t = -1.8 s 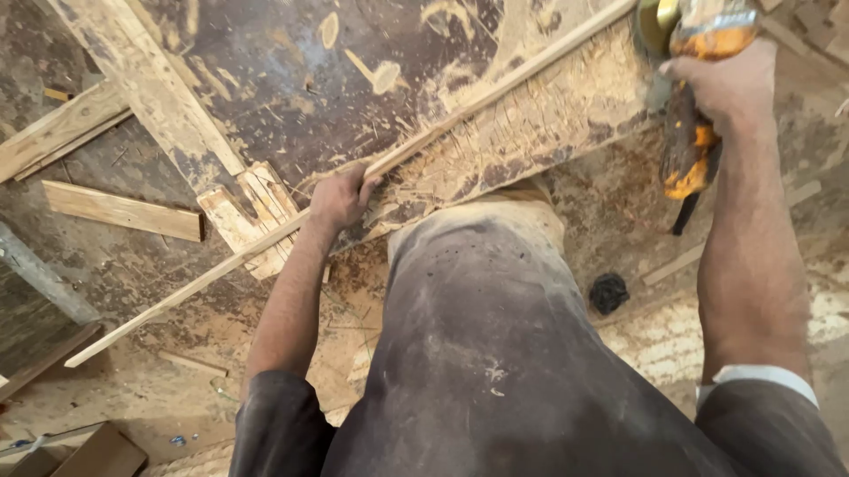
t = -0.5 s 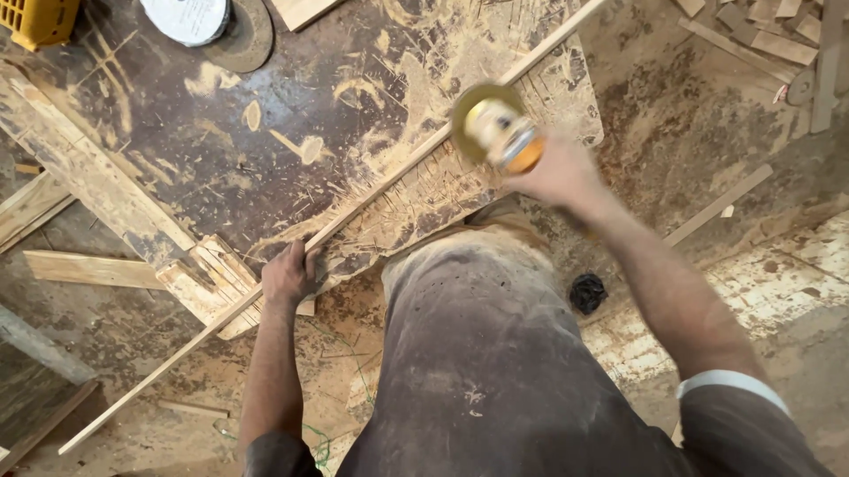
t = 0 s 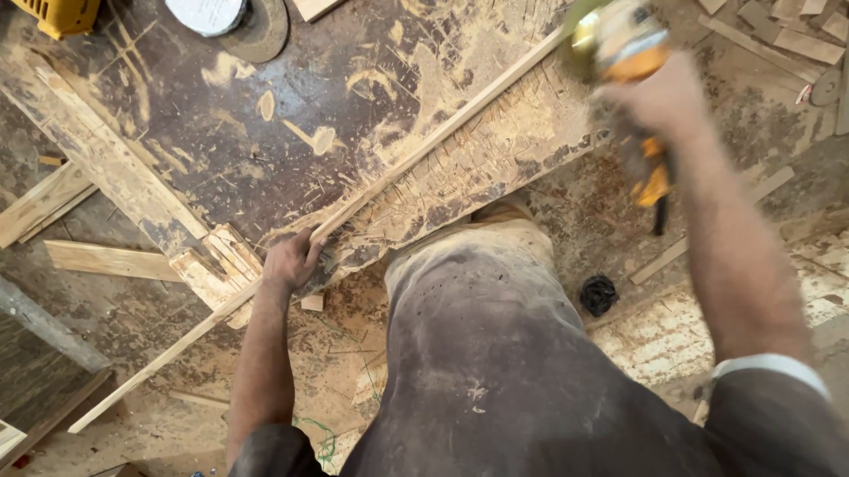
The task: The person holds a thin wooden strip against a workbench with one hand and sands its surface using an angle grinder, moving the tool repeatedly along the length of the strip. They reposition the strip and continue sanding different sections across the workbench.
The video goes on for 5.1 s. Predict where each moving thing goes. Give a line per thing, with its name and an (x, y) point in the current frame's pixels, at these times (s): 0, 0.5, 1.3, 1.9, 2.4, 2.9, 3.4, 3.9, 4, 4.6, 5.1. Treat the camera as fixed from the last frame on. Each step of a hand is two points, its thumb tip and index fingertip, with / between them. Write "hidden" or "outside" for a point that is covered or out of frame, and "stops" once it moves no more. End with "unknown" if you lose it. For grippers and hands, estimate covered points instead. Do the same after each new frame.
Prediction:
long thin wooden strip: (398, 168) (396, 168) (380, 192) (404, 165) (414, 157) (421, 144) (429, 132) (472, 87) (475, 84) (473, 87) (473, 50)
orange angle grinder: (637, 90) (581, 127) (461, 203) (630, 89) (632, 78) outside (633, 70) (764, 44) (744, 82) (680, 194) (694, 201)
left hand: (321, 240)/(308, 253) (324, 236)/(310, 249) (337, 235)/(321, 244) (321, 237)/(314, 229) (315, 244)/(305, 244) (314, 241)/(301, 253) (312, 237)/(300, 241) (316, 232)/(301, 237) (320, 231)/(307, 237) (370, 198)/(358, 201) (446, 95)/(431, 93)
right hand: (602, 106)/(620, 77) (549, 146)/(568, 119) (445, 230)/(471, 191) (600, 103)/(616, 83) (600, 112)/(626, 81) outside (600, 98)/(622, 75) (753, 0)/outside (740, 44)/(749, 40) (684, 171)/(696, 155) (701, 177)/(709, 164)

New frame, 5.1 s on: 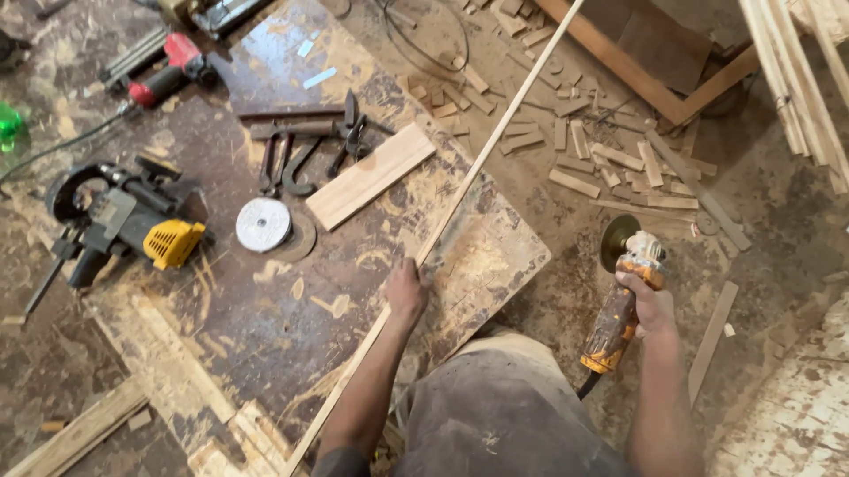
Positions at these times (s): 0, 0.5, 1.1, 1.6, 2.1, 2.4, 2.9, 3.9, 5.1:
long thin wooden strip: (436, 233) (408, 273) (402, 318) (408, 321) (402, 331) (401, 337) (396, 346) (414, 320) (411, 310)
orange angle grinder: (627, 291) (625, 274) (520, 262) (499, 256) (475, 288) (488, 258) (459, 312) (500, 263) (566, 156)
left hand: (425, 263)/(415, 265) (400, 304)/(385, 296) (383, 364)/(368, 370) (386, 369)/(369, 377) (387, 368)/(369, 377) (390, 369)/(373, 380) (389, 372)/(372, 379) (380, 383)/(362, 392) (365, 380)/(352, 392)
right hand: (619, 272)/(621, 265) (619, 257)/(619, 248) (506, 274)/(509, 263) (492, 277)/(496, 253) (471, 311)/(475, 291) (477, 281)/(484, 263) (455, 335)/(462, 303) (498, 285)/(502, 252) (546, 163)/(554, 152)

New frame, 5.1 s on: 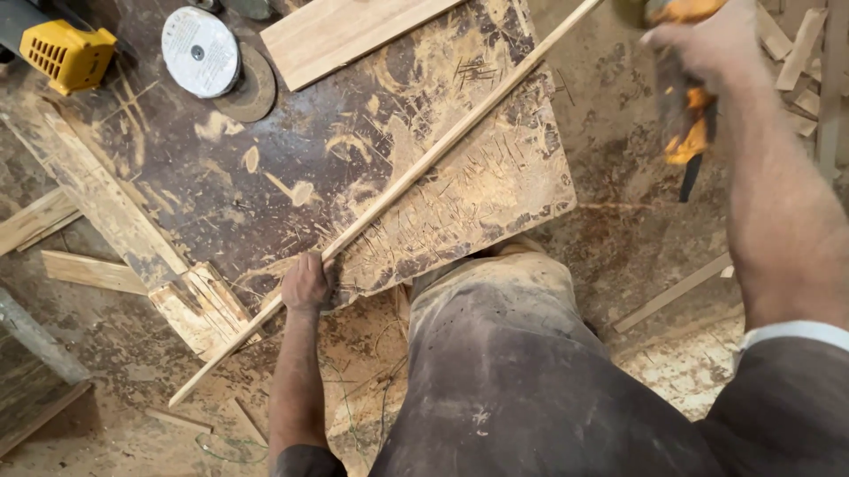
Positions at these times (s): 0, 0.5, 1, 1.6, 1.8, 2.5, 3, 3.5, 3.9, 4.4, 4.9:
long thin wooden strip: (398, 188) (389, 192) (383, 206) (370, 222) (371, 223) (382, 211) (378, 208) (364, 223) (362, 224) (362, 219) (368, 219)
orange angle grinder: (687, 46) (505, 180) (556, 149) (506, 188) (510, 189) (619, 106) (554, 189) (500, 194) (462, 216) (542, 169) (521, 180)
left hand: (331, 255)/(318, 260) (327, 256)/(317, 256) (351, 246)/(332, 249) (358, 245)/(341, 244) (359, 246)/(343, 246) (354, 250)/(337, 253) (346, 246)/(333, 249) (347, 248)/(335, 246) (342, 247)/(332, 246) (342, 247)/(331, 249) (342, 253)/(330, 253)
right hand: (649, 50)/(673, 29) (489, 205)/(510, 151) (524, 162)/(540, 141) (480, 201)/(498, 173) (485, 206)/(502, 180) (589, 115)/(608, 97) (526, 193)/(539, 169) (471, 217)/(488, 182) (440, 238)/(458, 212) (512, 178)/(528, 156) (493, 203)/(520, 170)

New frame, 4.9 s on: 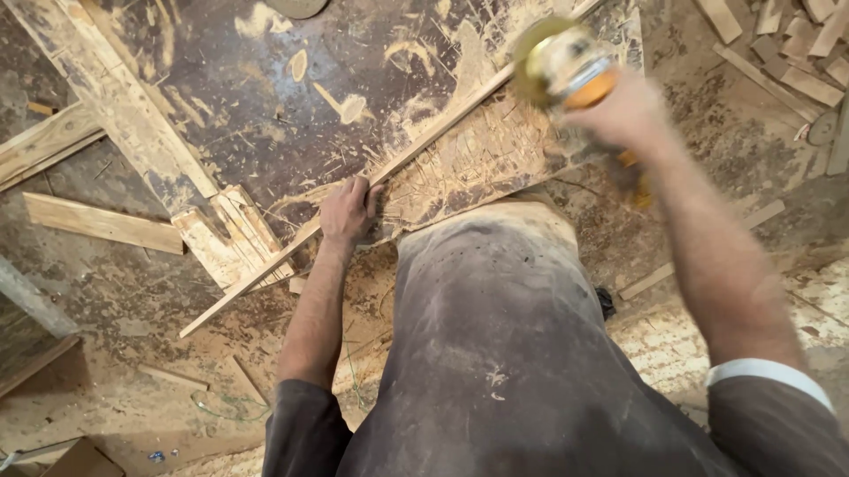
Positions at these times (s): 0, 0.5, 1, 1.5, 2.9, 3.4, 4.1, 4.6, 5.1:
long thin wooden strip: (409, 152) (412, 143) (426, 132) (434, 135) (433, 126) (430, 138) (405, 158) stops
orange angle grinder: (596, 103) (542, 138) (707, 14) outside (626, 84) (742, 7) (565, 135) (547, 136) (500, 166)
left hand: (380, 187)/(364, 189) (371, 186)/(358, 191) (366, 188)/(352, 194) (367, 197)/(352, 199) (355, 196)/(344, 202) (371, 192)/(356, 197) (389, 180)/(375, 177) (391, 174)/(376, 176) (388, 172)/(375, 173)
right hand: (563, 127)/(592, 94) (526, 161)/(540, 126) (662, 30)/(698, 17) (699, 16)/outside (601, 106)/(634, 66) (698, 15)/outside (531, 147)/(545, 126) (518, 155)/(536, 132) (480, 191)/(494, 159)

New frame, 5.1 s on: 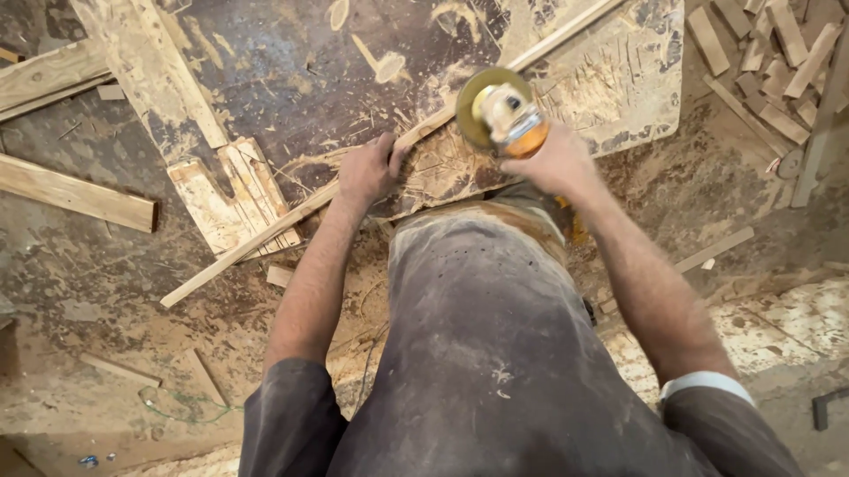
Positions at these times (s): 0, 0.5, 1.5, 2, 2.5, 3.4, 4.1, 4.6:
long thin wooden strip: (419, 133) (427, 125) (428, 118) (447, 106) (484, 82) (485, 147) (510, 149) (468, 222)
orange angle grinder: (529, 146) (628, 92) (551, 141) (737, 41) (782, 128) (777, 174) (771, 272) (836, 259)
left hand: (407, 146)/(391, 148) (405, 145)/(387, 154) (398, 139)/(384, 148) (394, 157)/(371, 164) (485, 100)/(468, 94) (567, 83)/(542, 97) (506, 157)/(496, 166) (435, 213)/(453, 195)
right hand: (506, 169)/(523, 139) (601, 106)/(617, 87) (527, 161)/(542, 135) (704, 38)/(723, 27) (777, 114)/(801, 97) (785, 158)/(793, 146) (778, 256)/(799, 243) outside

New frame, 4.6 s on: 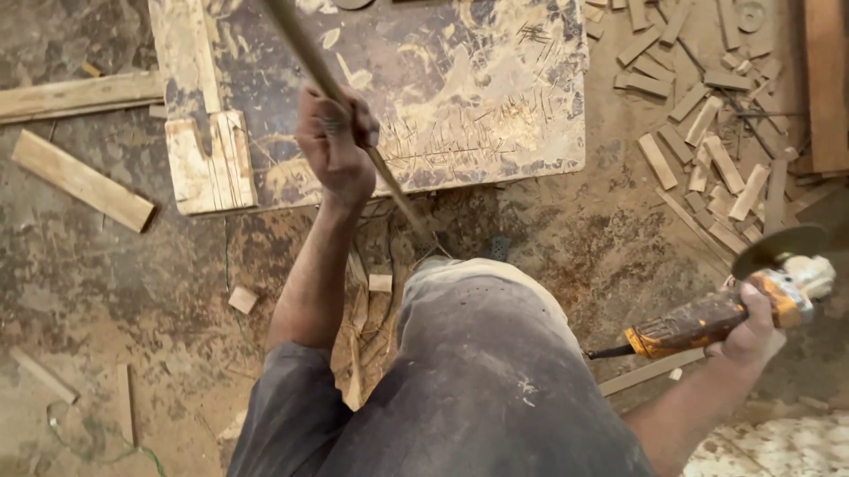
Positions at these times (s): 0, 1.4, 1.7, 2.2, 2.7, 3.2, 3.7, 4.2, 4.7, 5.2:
long thin wooden strip: (356, 130) (424, 128) (372, 131) (375, 138) (383, 148) (361, 159) (357, 159) (361, 163) (360, 172) (364, 175)
orange angle grinder: (732, 307) (759, 310) (768, 313) (702, 293) (586, 155) (485, 163) (483, 164) (599, 132) (608, 131) (532, 156)
left hand: (323, 101)/(348, 108) (331, 133)/(340, 132) (357, 123)/(365, 134) (350, 145)/(333, 140) (364, 153)/(348, 153) (361, 162)/(349, 161) (359, 161)/(347, 163) (356, 166)/(343, 171) (335, 178)/(321, 181) (330, 180)/(313, 184)
right hand: (750, 292)/(757, 279) (809, 250)/(811, 240) (804, 292)/(807, 279) (726, 274)/(730, 260) (566, 156)/(578, 143) (460, 173)/(481, 157) (459, 173)/(481, 161) (568, 128)/(585, 125) (580, 135)/(602, 128) (508, 164)/(529, 148)

